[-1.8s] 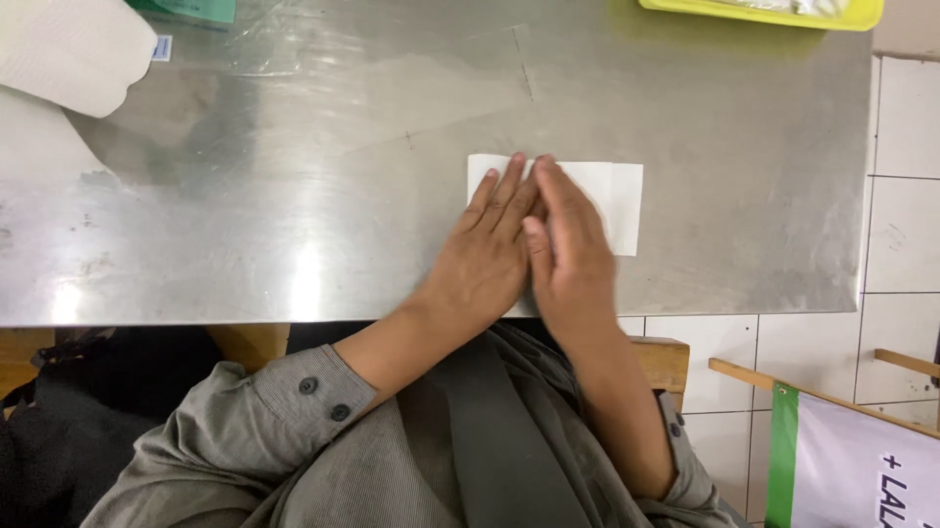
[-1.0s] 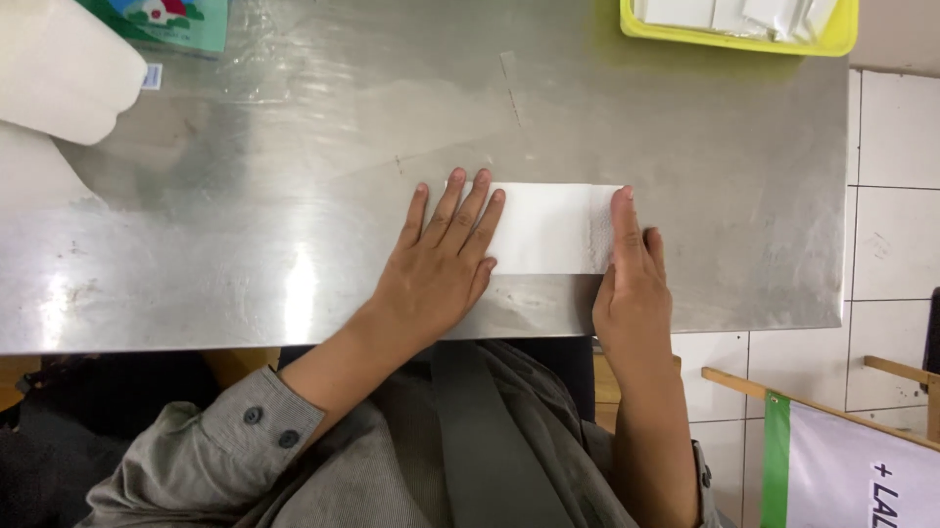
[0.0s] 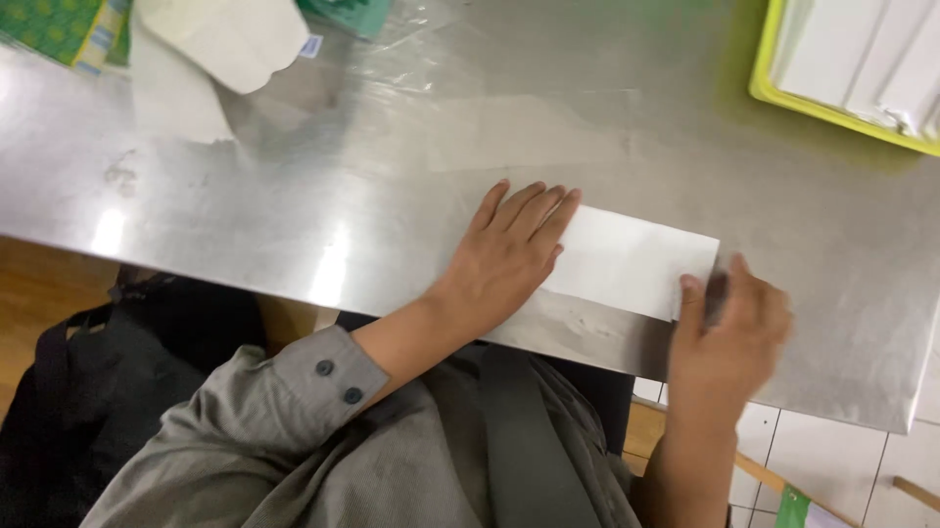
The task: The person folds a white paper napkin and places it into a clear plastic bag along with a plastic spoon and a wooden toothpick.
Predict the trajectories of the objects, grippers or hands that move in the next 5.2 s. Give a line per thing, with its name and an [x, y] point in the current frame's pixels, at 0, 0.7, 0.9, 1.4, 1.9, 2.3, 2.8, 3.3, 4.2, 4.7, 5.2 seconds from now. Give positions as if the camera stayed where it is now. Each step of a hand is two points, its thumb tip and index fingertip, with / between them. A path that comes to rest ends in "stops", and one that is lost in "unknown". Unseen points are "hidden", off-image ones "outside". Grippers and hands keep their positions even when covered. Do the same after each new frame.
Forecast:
white paper napkin: [617, 260] [558, 209] [537, 210] [529, 210] [528, 209] [601, 202] [574, 302] [566, 307] [567, 285] [567, 280] [570, 277]
left hand: [552, 240]/[574, 196] [477, 209]/[463, 146] [455, 203]/[430, 137] [449, 202]/[420, 135] [457, 210]/[449, 173] [512, 208]/[513, 192] [504, 292]/[509, 290] [497, 307]/[502, 302] [485, 264]/[484, 224] [491, 273]/[494, 260] [491, 277]/[498, 255]
right hand: [691, 278]/[735, 259] [611, 243]/[663, 180] [600, 243]/[654, 184] [595, 220]/[624, 186] [587, 216]/[604, 207] [635, 236]/[664, 209] [634, 327]/[625, 306] [549, 354]/[560, 328] [617, 306]/[635, 300] [607, 287]/[637, 254] [499, 352]/[571, 264]

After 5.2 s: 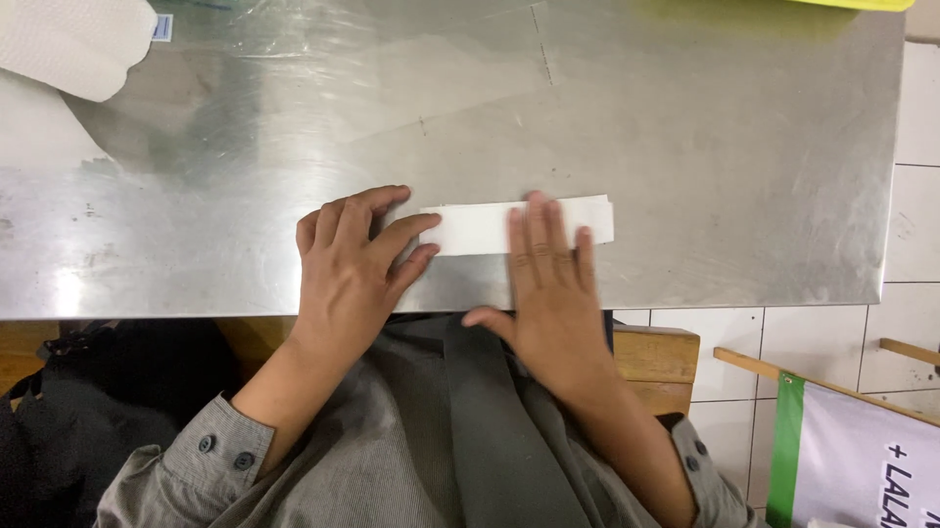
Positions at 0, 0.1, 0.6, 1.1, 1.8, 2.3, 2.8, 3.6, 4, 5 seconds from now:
white paper napkin: [514, 226] [514, 226] [516, 218] [506, 221] [517, 239] [535, 220] [514, 57] outside outside outside
clear plastic bag: [445, 72] [445, 72] [445, 72] [445, 72] [445, 72] [445, 72] [445, 72] [452, 70] [471, 103] [485, 107]
left hand: [430, 245]/[432, 220] [429, 241]/[432, 219] [523, 282]/[531, 219] [456, 249]/[440, 194] [457, 233]/[459, 221] [468, 211]/[471, 188] [469, 108]/[464, 75] [483, 90]/[461, 40] [504, 85]/[500, 75] [503, 95]/[515, 75]
right hand: [459, 321]/[513, 212] [489, 309]/[555, 204] [537, 266]/[601, 188] [531, 273]/[560, 201] [485, 258]/[500, 230] [549, 226]/[545, 214] [556, 186]/[504, 126] outside [629, 2]/outside [621, 2]/outside

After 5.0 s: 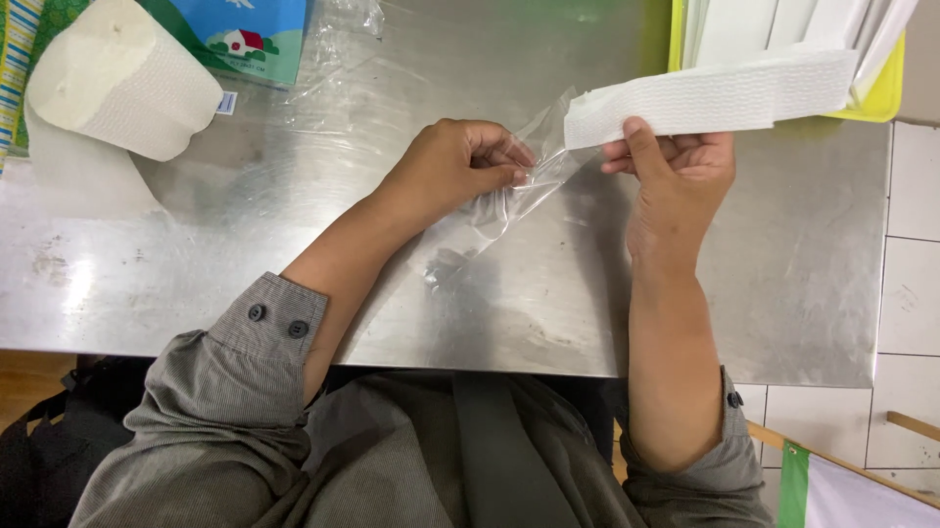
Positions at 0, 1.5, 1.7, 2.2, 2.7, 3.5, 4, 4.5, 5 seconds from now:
white paper napkin: [705, 98] [674, 151] [679, 136] [679, 106] [650, 115] [645, 115] [594, 130] [600, 142] [578, 165]
clear plastic bag: [502, 191] [502, 220] [505, 214] [498, 216] [482, 229] [484, 244] [484, 249] [485, 262] [480, 234]
left hand: [519, 182]/[530, 166] [529, 181]/[535, 154] [534, 183]/[544, 154] [537, 184]/[539, 157] [532, 181]/[528, 171] [536, 187]/[537, 184] [534, 188]/[534, 178] [527, 215]/[538, 173] [525, 188]/[529, 166]
right hand: [626, 116]/[670, 118] [635, 114]/[663, 114] [632, 125]/[625, 139] [609, 135]/[632, 125] [578, 166]/[594, 150] [586, 171]/[600, 152] [537, 201]/[555, 170] [599, 139]/[606, 129] [590, 160]/[609, 140]

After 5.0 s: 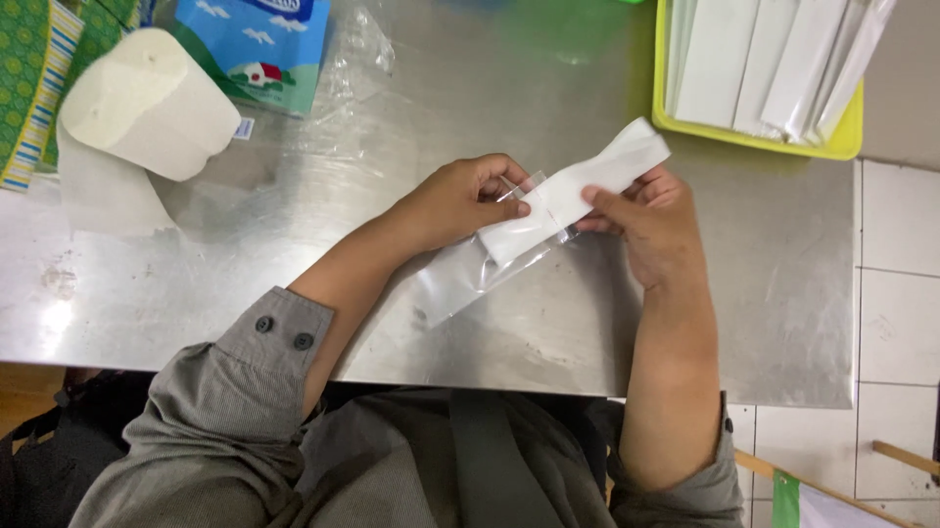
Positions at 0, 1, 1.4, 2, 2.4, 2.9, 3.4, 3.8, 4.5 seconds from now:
white paper napkin: [574, 194] [520, 224] [549, 213] [577, 234] [563, 268] [569, 257] [549, 256] [541, 276] [544, 275]
clear plastic bag: [488, 252] [487, 253] [537, 222] [577, 234] [567, 265] [577, 252] [557, 251] [552, 271] [553, 268]
left hand: [526, 213]/[529, 194] [533, 196]/[533, 189] [604, 171]/[600, 161] [627, 141]/[620, 130] [633, 200]/[633, 191] [593, 259]/[610, 250] [584, 250]/[605, 251] [587, 245]/[589, 270] [551, 277]/[596, 268]
right hand: [585, 189]/[602, 171] [601, 187]/[604, 173] [647, 181]/[660, 156] [660, 184]/[678, 170] [622, 251]/[632, 237] [655, 220]/[666, 206] [628, 229]/[633, 202] [617, 234]/[637, 224] [617, 244]/[639, 229]

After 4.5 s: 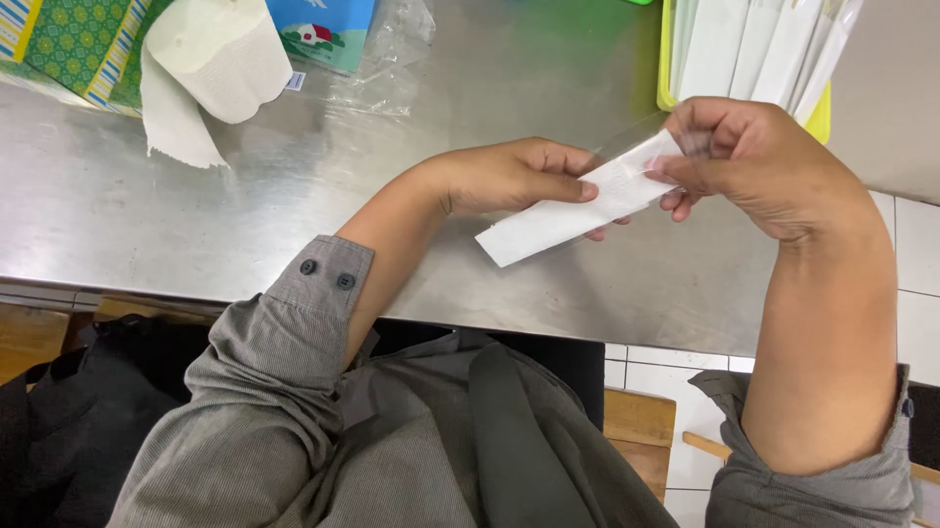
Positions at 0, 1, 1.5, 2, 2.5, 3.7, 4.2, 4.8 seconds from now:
white paper napkin: [582, 202] [574, 240] [560, 230] [558, 198] [552, 180] [654, 128] [570, 145] [551, 132]
clear plastic bag: [590, 197] [587, 234] [570, 224] [569, 184] [561, 166] [662, 122] [577, 134] [556, 121]
left hand: [596, 194]/[627, 196] [603, 205]/[627, 228] [584, 224]/[612, 220] [572, 160]/[601, 177] [561, 138]/[580, 144] [561, 193]/[574, 199] [599, 147]/[590, 152] [565, 133]/[583, 120]
right hand: [645, 176]/[664, 163] [615, 224]/[624, 213] [639, 197]/[649, 185] [651, 141]/[650, 150] [611, 120]/[620, 112] [696, 97]/[733, 77] [607, 103]/[650, 62] outside

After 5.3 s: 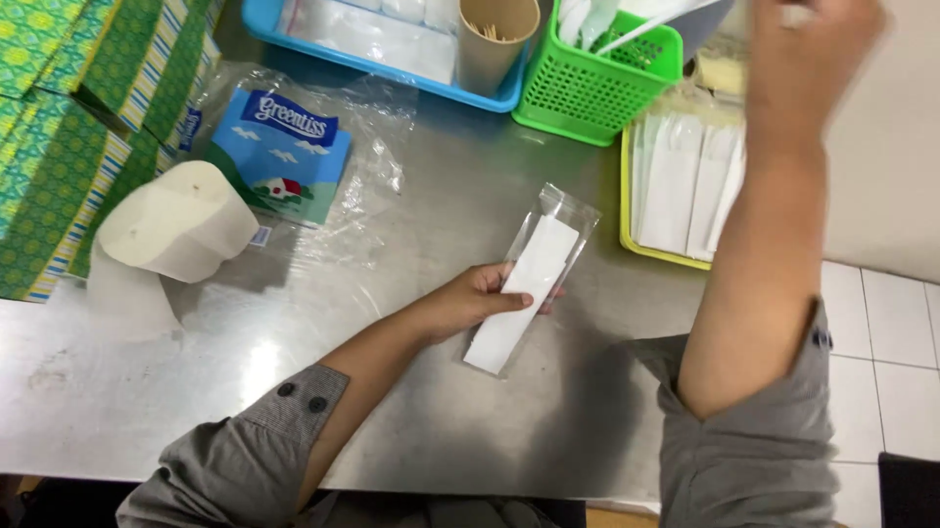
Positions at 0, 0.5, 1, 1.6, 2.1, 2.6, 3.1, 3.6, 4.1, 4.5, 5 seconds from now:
white paper napkin: [521, 295] [529, 313] [528, 311] [528, 310] [526, 306] [524, 305] [524, 303] [524, 303] [521, 299] stops
clear plastic bag: [529, 283] [535, 303] [536, 301] [536, 296] [536, 293] [532, 291] [532, 290] [532, 291] [529, 286] stops
white plastic spoon: [687, 9] [698, 188] [650, 199] [582, 243] [555, 269] [547, 281] [538, 295] [535, 293] [533, 288] stops
left hand: [530, 302]/[552, 281] [539, 318]/[561, 299] [537, 308]/[558, 302] [536, 303]/[559, 304] [534, 297]/[559, 293] [534, 296]/[556, 289] [532, 295]/[555, 286] [534, 301]/[556, 290] [533, 296]/[553, 285] [530, 294]/[548, 293] [532, 292]/[548, 296]
right hand: outside/[773, 10] [771, 149]/[771, 125] [699, 154]/[695, 136] [626, 176]/[616, 170] [608, 202]/[597, 198] [585, 219]/[584, 199] [587, 217]/[575, 197] [587, 220]/[574, 193] [577, 83]/[572, 88] [427, 22]/[486, 48] [433, 28]/[480, 53]

